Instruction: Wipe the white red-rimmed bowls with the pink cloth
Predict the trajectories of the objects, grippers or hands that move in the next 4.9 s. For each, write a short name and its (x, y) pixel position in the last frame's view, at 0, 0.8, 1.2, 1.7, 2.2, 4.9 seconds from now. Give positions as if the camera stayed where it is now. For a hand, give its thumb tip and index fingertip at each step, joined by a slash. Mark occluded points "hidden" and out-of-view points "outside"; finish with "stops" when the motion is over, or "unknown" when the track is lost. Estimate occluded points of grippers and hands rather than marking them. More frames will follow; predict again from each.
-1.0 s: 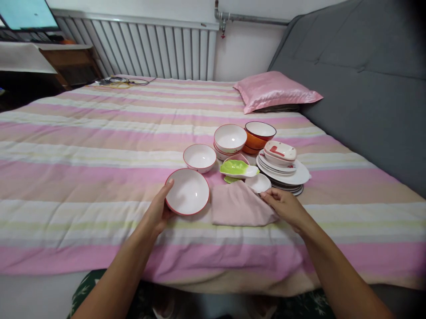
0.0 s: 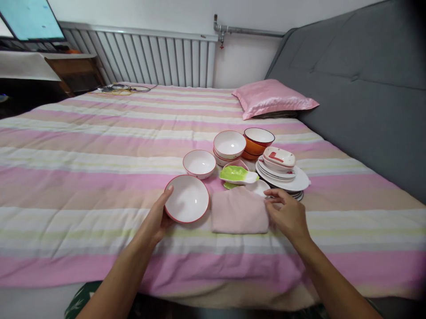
pink cloth: (240, 212) (240, 214) (224, 215) (224, 216) (242, 196) (209, 235)
right hand: (266, 201)/(264, 194) (253, 210)/(256, 211) (219, 228)/(217, 208) (223, 243)/(220, 207) (247, 200)/(242, 191) (206, 239)/(201, 228)

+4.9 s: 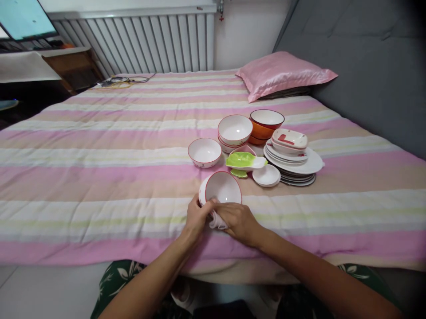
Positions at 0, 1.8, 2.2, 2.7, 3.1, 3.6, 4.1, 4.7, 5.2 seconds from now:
pink cloth: (218, 220) (215, 219) (222, 217) (219, 213) (223, 212) (212, 214) (216, 213) (210, 213) (217, 208)
right hand: (215, 223)/(209, 214) (211, 224)/(207, 213) (222, 224)/(214, 213) (224, 221)/(211, 213) (226, 213)/(214, 209) (216, 222)/(204, 215) (220, 219)/(209, 215) (217, 225)/(202, 214) (225, 221)/(210, 217)

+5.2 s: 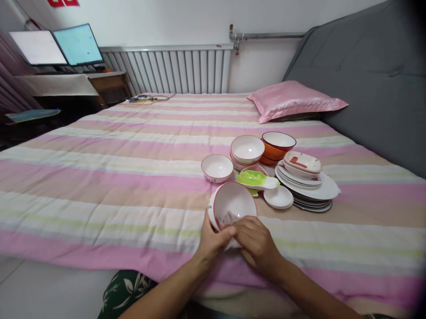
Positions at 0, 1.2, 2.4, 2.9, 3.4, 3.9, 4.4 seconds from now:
white red-rimmed bowl: (233, 208) (232, 211) (231, 209) (231, 212) (229, 210) (233, 213) (233, 218)
pink cloth: (230, 223) (229, 223) (229, 229) (233, 223) (226, 235) (227, 227) (226, 236)
left hand: (235, 229)/(222, 203) (225, 221)/(220, 201) (231, 225)/(222, 203) (227, 218)/(223, 201) (225, 217)/(219, 201) (230, 222)/(219, 203) (229, 224)/(220, 206)
right hand: (239, 238)/(224, 232) (234, 231)/(222, 224) (238, 235)/(224, 230) (239, 225)/(226, 219) (229, 246)/(219, 226) (222, 247)/(220, 220) (231, 241)/(219, 233)

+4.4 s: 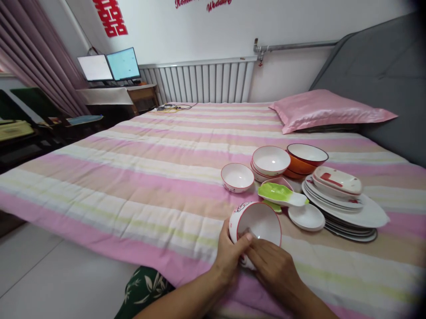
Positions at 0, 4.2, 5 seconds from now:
left hand: (252, 235)/(241, 215) (250, 241)/(247, 225) (248, 231)/(249, 224)

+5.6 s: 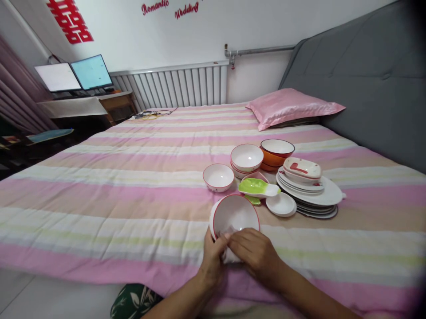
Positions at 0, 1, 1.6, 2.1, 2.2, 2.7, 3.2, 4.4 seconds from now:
white red-rimmed bowl: hidden (233, 221) (231, 218) (238, 229) (241, 232) (245, 238) (248, 241) (242, 236)
pink cloth: (231, 243) (235, 241) (242, 243) (285, 194) (277, 201) (251, 236) (257, 237) (240, 240)
right hand: (235, 250)/(225, 245) (237, 241)/(228, 237) (248, 247)/(234, 239) (302, 195)/(284, 196) (287, 207)/(266, 205) (252, 236)/(238, 227) (252, 229)/(240, 225) (240, 232)/(229, 228)

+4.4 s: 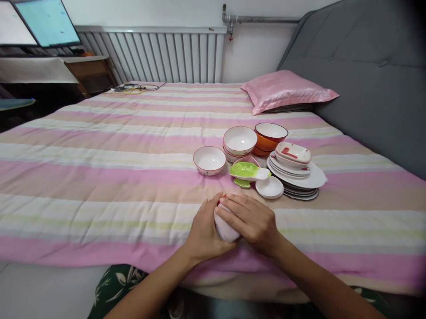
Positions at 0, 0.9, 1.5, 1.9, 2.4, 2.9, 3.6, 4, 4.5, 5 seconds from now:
white red-rimmed bowl: (230, 219) (231, 214) (228, 215) (229, 215) (224, 210) (223, 207) (228, 212) (228, 213) (230, 210) (228, 214)
pink cloth: (228, 222) (242, 208) (239, 205) (247, 200) (225, 204) (226, 201) (229, 210) (242, 202) (248, 195) (239, 209)
left hand: (236, 238)/(229, 196) (234, 236)/(225, 194) (227, 234)/(221, 192) (228, 235)/(221, 191) (225, 227)/(222, 196) (227, 227)/(220, 193) (234, 235)/(223, 195) (234, 236)/(222, 196) (236, 238)/(221, 193) (233, 234)/(224, 198)
right hand: (229, 215)/(218, 211) (240, 202)/(229, 193) (235, 202)/(227, 194) (242, 201)/(234, 189) (236, 212)/(221, 193) (244, 208)/(230, 205) (231, 212)/(219, 212) (240, 200)/(227, 196) (241, 198)/(235, 183) (244, 212)/(234, 201)

